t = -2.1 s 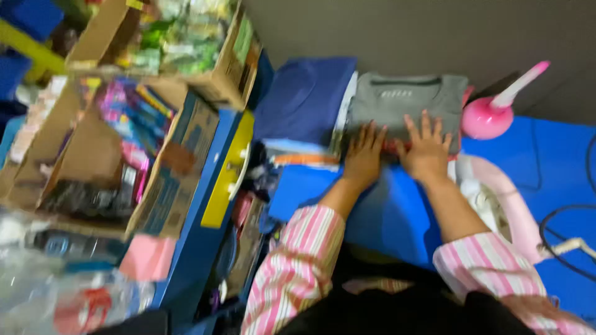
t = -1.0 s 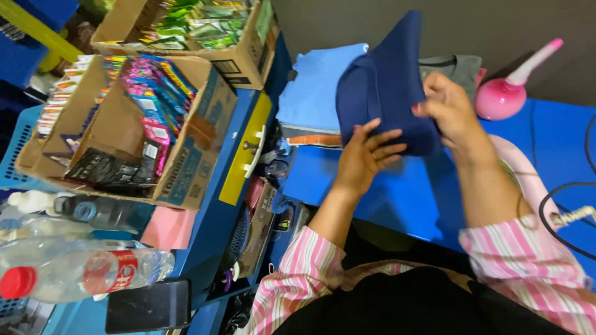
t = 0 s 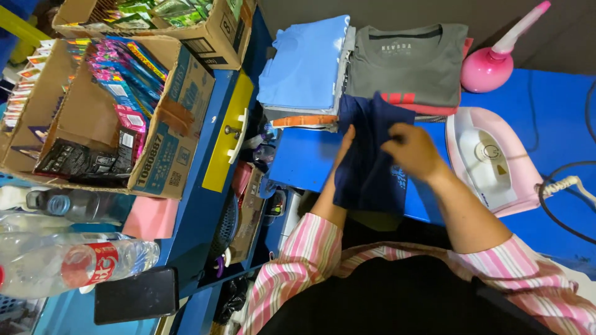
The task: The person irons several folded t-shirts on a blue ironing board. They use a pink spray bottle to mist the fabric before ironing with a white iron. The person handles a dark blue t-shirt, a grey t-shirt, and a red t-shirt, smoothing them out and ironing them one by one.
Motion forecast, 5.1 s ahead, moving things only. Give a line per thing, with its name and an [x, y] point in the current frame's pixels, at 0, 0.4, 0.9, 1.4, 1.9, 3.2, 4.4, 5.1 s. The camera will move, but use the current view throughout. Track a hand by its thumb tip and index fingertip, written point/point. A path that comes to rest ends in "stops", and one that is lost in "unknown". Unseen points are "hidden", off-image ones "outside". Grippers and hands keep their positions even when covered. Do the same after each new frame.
navy blue t-shirt: [374, 156] [404, 155] [400, 165] [404, 165] [403, 167] [399, 161] stops
pink spray bottle: [489, 66] [489, 66] [489, 66] [489, 66] [489, 66] [489, 66] [479, 60] [438, 204]
left hand: [373, 142]/[365, 122] [349, 136]/[348, 122] [382, 158]/[358, 132] [376, 139]/[363, 112] [358, 170]/[338, 146] [378, 166]/[366, 139] [382, 163]/[371, 135] [357, 162]/[352, 138]
right hand: [384, 145]/[386, 134] [463, 145]/[469, 109] [392, 155]/[407, 132] [381, 147]/[378, 125] [396, 183]/[402, 156] [390, 167]/[392, 145] [480, 64]/[519, 27] [426, 180]/[417, 162]

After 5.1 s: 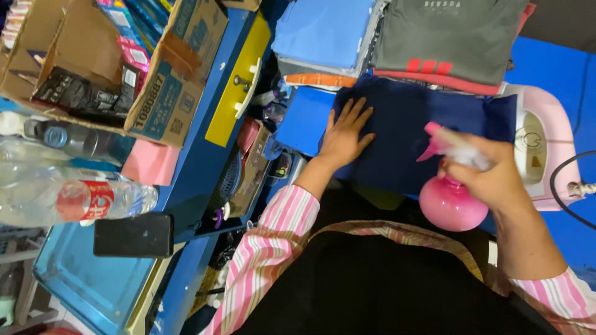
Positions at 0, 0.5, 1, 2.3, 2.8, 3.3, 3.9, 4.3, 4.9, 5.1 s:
pink spray bottle: [454, 194] [460, 208] [475, 241] [565, 46] [544, 47] [559, 38] stops
pink and white iron: [540, 144] [540, 144] [540, 144] [540, 144] [540, 144] [525, 131] [553, 123] [436, 127] [461, 155] [400, 117]
left hand: [373, 135]/[372, 108] [375, 134]/[373, 108] [374, 135]/[373, 108] [411, 144]/[407, 108] [407, 144]/[403, 110] [406, 144]/[402, 111] [390, 136]/[376, 105] [389, 135]/[369, 99] [373, 146]/[352, 114] [374, 147]/[350, 114]
right hand: [446, 166]/[440, 145] [436, 181]/[417, 155] [450, 206]/[440, 178] outside [581, 11]/[587, 26] [511, 132]/[554, 96] [567, 129]/outside [448, 120]/[459, 101] [475, 156]/[492, 141] [414, 107]/[421, 94]

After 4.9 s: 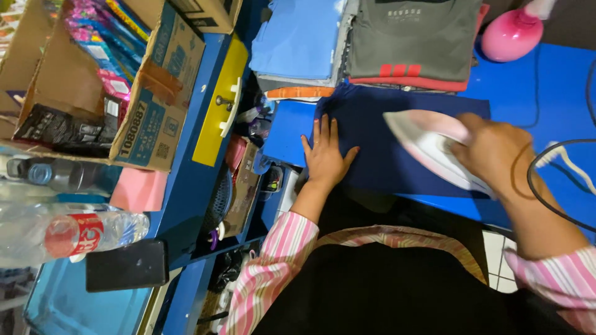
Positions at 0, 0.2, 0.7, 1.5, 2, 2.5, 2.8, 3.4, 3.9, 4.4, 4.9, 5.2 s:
pink and white iron: [438, 147] [375, 118] [399, 155] [371, 187] [372, 176] [428, 139] [461, 134] [475, 140] [485, 138] [411, 116] [383, 152] [380, 127]
left hand: [357, 148]/[333, 120] [358, 149]/[331, 120] [328, 158]/[321, 139] [318, 156]/[318, 139] [338, 137]/[354, 121] [373, 125]/[369, 101] [377, 130]/[369, 106] [416, 92]/[413, 88] [371, 105]/[372, 88] [352, 97]/[357, 90] [346, 134]/[337, 107] [334, 127]/[333, 104]
right hand: [452, 148]/[465, 131] [390, 108]/[395, 94] [424, 151]/[434, 136] [396, 169]/[399, 163] [394, 163]/[391, 145] [446, 138]/[456, 125] [483, 130]/[487, 119] [481, 149]/[486, 136] [492, 139]/[515, 130] [442, 116]/[446, 101] [416, 150]/[427, 135] [421, 118]/[427, 108]

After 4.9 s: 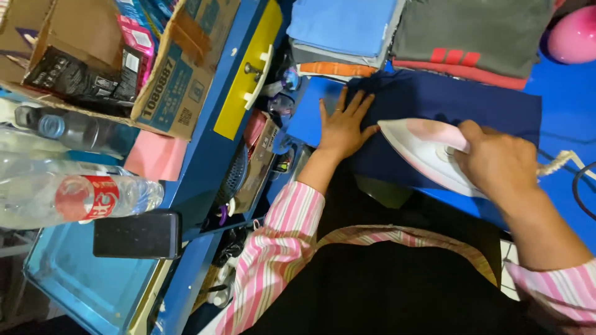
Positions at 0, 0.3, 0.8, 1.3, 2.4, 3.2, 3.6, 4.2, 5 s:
pink and white iron: [433, 154] [434, 124] [414, 167] [441, 186] [506, 128] [533, 146] [536, 148] [467, 120] [425, 102]
left hand: [378, 125]/[371, 95] [365, 117]/[368, 92] [342, 152]/[352, 124] [332, 152]/[349, 125] [450, 129]/[445, 97] [484, 153]/[485, 115] [476, 155]/[477, 119] [423, 142]/[411, 106] [384, 148]/[370, 115]
right hand: [455, 153]/[470, 138] [465, 119]/[473, 109] [434, 168]/[449, 150] [465, 194]/[473, 174] [535, 127]/[549, 119] [568, 138]/[588, 137] [575, 145]/[593, 134] [502, 115]/[517, 87] [448, 87]/[455, 75]

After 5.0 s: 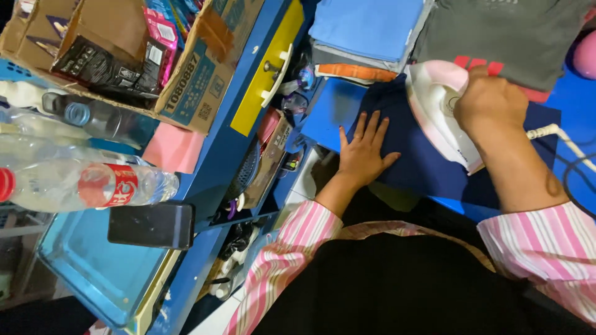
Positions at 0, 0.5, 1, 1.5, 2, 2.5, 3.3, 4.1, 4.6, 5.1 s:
navy blue t-shirt: [424, 154] [424, 154] [424, 154] [424, 154] [424, 154] [424, 154] [443, 142] [452, 147] [443, 144] [452, 147]
pink and white iron: [443, 110] [417, 157] [396, 141] [501, 157] [536, 190] [562, 135] outside stops
left hand: [398, 154]/[386, 119] [361, 164]/[356, 139] [357, 161]/[358, 137] [422, 156]/[419, 123] [419, 151]/[416, 121] [481, 162]/[484, 124] [447, 159]/[444, 125] [443, 114]/[456, 109] [419, 97]/[411, 70] [453, 133]/[439, 95]
right hand: [469, 96]/[477, 84] [440, 155]/[449, 142] [420, 135]/[420, 122] [539, 159]/[552, 156] [576, 194]/[593, 190] outside [505, 171]/[525, 166] [459, 163]/[471, 144] [437, 153]/[451, 127] [462, 121]/[488, 98]

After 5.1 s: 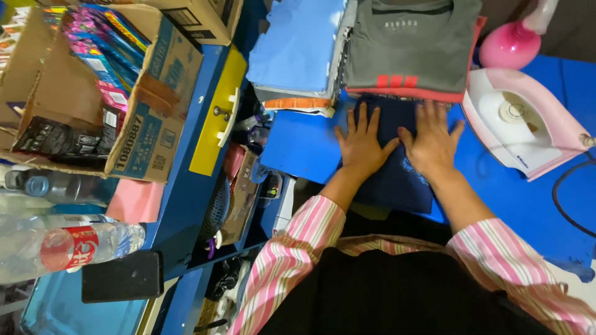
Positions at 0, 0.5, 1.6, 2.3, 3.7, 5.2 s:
pink spray bottle: [511, 45] [511, 45] [447, 179] [451, 189] [494, 54] [505, 56]
pink and white iron: [519, 119] [519, 119] [519, 119] [519, 119] [519, 119] [409, 138]
left hand: [397, 141]/[378, 110] [385, 161]/[379, 130] [392, 174]/[380, 132] [389, 172]/[378, 131] [411, 172]/[413, 141] [377, 164]/[359, 133]
right hand: [401, 129]/[419, 105] [389, 186]/[398, 149] [439, 164]/[438, 145] [441, 176]/[436, 152] [515, 11]/outside [434, 121]/[437, 120]

